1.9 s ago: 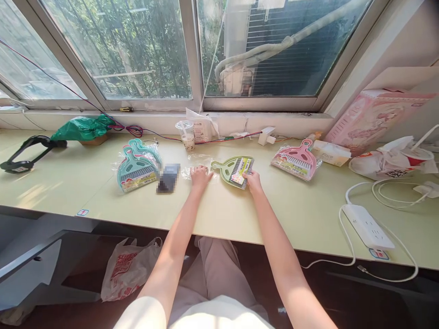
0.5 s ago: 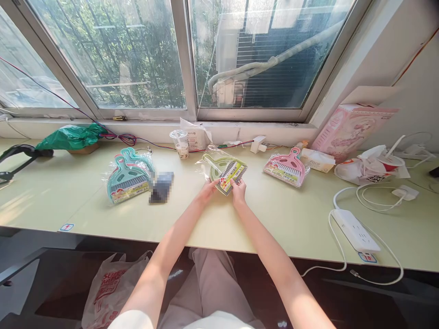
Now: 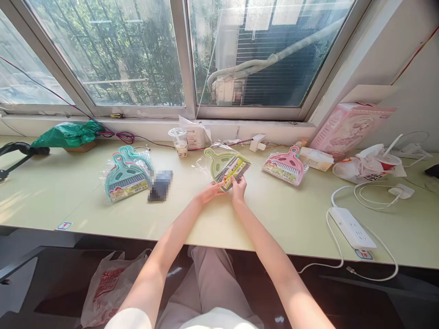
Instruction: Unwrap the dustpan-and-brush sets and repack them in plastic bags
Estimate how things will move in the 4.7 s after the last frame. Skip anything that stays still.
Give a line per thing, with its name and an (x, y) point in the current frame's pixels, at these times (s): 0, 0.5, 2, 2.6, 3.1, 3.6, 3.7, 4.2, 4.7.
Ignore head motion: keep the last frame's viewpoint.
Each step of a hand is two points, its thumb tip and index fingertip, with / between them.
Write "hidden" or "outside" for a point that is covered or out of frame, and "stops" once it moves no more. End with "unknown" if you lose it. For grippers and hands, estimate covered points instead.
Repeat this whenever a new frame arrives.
green dustpan and brush set: (227, 168) (228, 168) (235, 166) (233, 168) (217, 171) (219, 175) (220, 175) (220, 176) (219, 179)
clear plastic bag: (219, 163) (223, 163) (231, 163) (232, 167) (216, 172) (219, 177) (220, 177) (220, 177) (219, 180)
left hand: (225, 183)/(228, 179) (223, 177)/(222, 172) (225, 176)/(212, 164) (228, 178)/(231, 177) (216, 180)/(214, 176) (210, 183)/(211, 179) (211, 185)/(212, 181) (214, 189)/(215, 185) (212, 191)/(215, 182)

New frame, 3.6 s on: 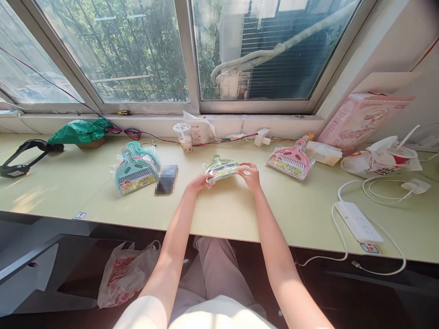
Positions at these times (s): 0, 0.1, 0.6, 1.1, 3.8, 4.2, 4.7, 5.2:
green dustpan and brush set: (222, 169) (223, 169) (224, 169) (223, 172) (139, 167) stops
clear plastic bag: (222, 171) (223, 170) (223, 171) (223, 173) (138, 166) stops
pink dustpan: (292, 159) (292, 159) (292, 159) (292, 159) (294, 160) (247, 152) (232, 156) (218, 161)
pink hand brush: (291, 162) (291, 162) (291, 162) (291, 162) (293, 162) (248, 155) (233, 159) (220, 163)
colorful paper label: (287, 167) (287, 167) (287, 167) (287, 167) (288, 169) (246, 165) (232, 166) (219, 167)
clear plastic bag: (290, 162) (290, 162) (290, 162) (290, 162) (292, 163) (247, 156) (233, 159) (219, 162)
right hand: (237, 170)/(237, 171) (236, 170)/(237, 171) (236, 170)/(235, 167) (235, 178)/(235, 174) (313, 168)/(317, 164) (266, 157)/(269, 155) (212, 192)/(208, 185) unknown

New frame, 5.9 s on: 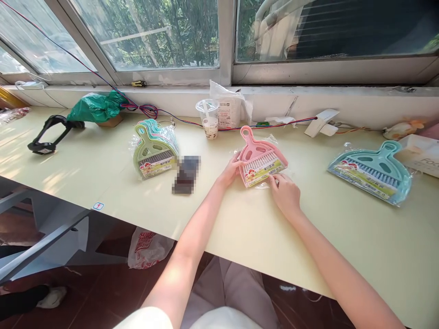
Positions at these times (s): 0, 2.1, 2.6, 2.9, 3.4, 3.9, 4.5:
pink dustpan: (260, 158) (283, 178) (283, 178) (290, 181) (293, 187) (297, 189) (288, 172)
pink hand brush: (261, 161) (283, 178) (283, 179) (289, 181) (283, 191) (287, 194) (278, 186)
colorful paper label: (265, 171) (330, 198) (338, 201) stops
clear plastic bag: (262, 163) (239, 163) stops
right hand: (271, 176)/(269, 180) (337, 189)/(340, 176) (281, 174)/(279, 169) (280, 173)/(279, 168) (281, 176)/(284, 172) (287, 179)/(303, 179) (280, 176)/(279, 174)

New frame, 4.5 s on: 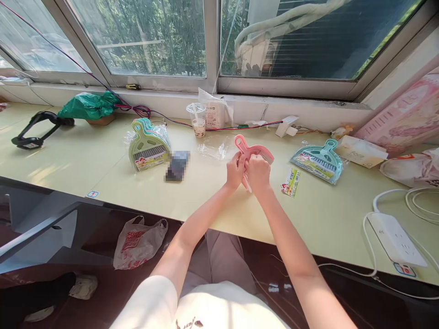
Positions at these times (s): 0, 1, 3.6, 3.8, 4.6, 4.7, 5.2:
pink dustpan: (255, 157) (236, 173) (234, 170) (234, 170) (232, 161) (238, 166) (243, 171)
pink hand brush: (252, 172) (277, 178) (276, 175) (271, 178) (257, 181) (246, 172) (242, 174)
left hand: (243, 155)/(246, 158) (231, 159)/(229, 165) (222, 154)/(224, 152) (226, 161)/(225, 157) (226, 148)/(228, 146) (234, 153)/(236, 152) (241, 161)/(241, 155)
right hand: (251, 161)/(251, 161) (279, 164)/(274, 164) unknown

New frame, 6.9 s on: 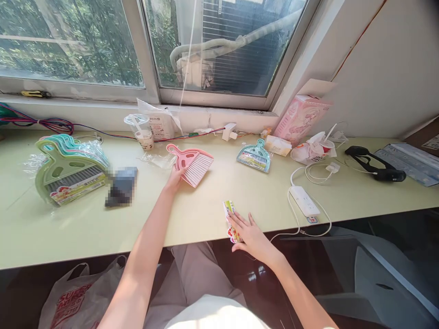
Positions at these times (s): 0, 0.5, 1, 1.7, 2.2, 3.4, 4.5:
pink hand brush: (194, 166) (195, 168) (192, 165) (196, 166) (205, 166) (199, 172) (197, 165)
colorful paper label: (232, 222) (248, 210) (195, 167) (193, 170) (201, 164) (199, 165) (205, 161)
clear plastic bag: (158, 160) (158, 160) (158, 160) (158, 160) (158, 160) (166, 157) (171, 136)
left hand: (190, 167)/(186, 158) (190, 167)/(185, 160) (191, 165)/(185, 160) (194, 173)/(185, 165) (199, 175)/(191, 161) (168, 172)/(169, 167) (176, 156)/(158, 151)
right hand: (231, 246)/(226, 217) (249, 205)/(239, 202) (191, 177)/(192, 168) (200, 174)/(199, 168) (211, 167)/(214, 163) (204, 171)/(208, 166) (203, 168)/(205, 165)

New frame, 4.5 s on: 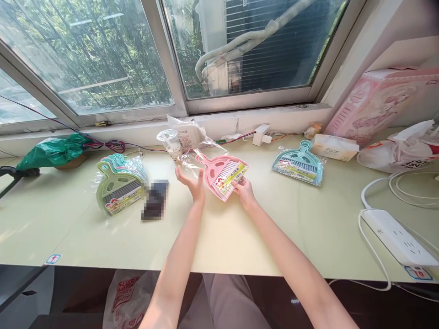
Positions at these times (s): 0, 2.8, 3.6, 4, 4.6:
pink dustpan: (224, 175) (218, 174) (232, 172) (239, 171) (224, 173)
pink hand brush: (225, 175) (220, 175) (233, 174) (240, 173) (225, 175)
colorful paper label: (232, 179) (226, 181) (240, 180) (244, 179) (228, 179)
clear plastic bag: (194, 151) (209, 169) (230, 171) (237, 173) (221, 178)
left hand: (202, 169)/(185, 164) (194, 172)/(212, 165) (234, 186)/(224, 169) (238, 185)/(236, 181) (215, 182)/(217, 181)
right hand: (230, 181)/(233, 176) (226, 186)/(230, 178) (244, 175)/(245, 174) (249, 176)/(250, 173) (240, 180)/(240, 178)

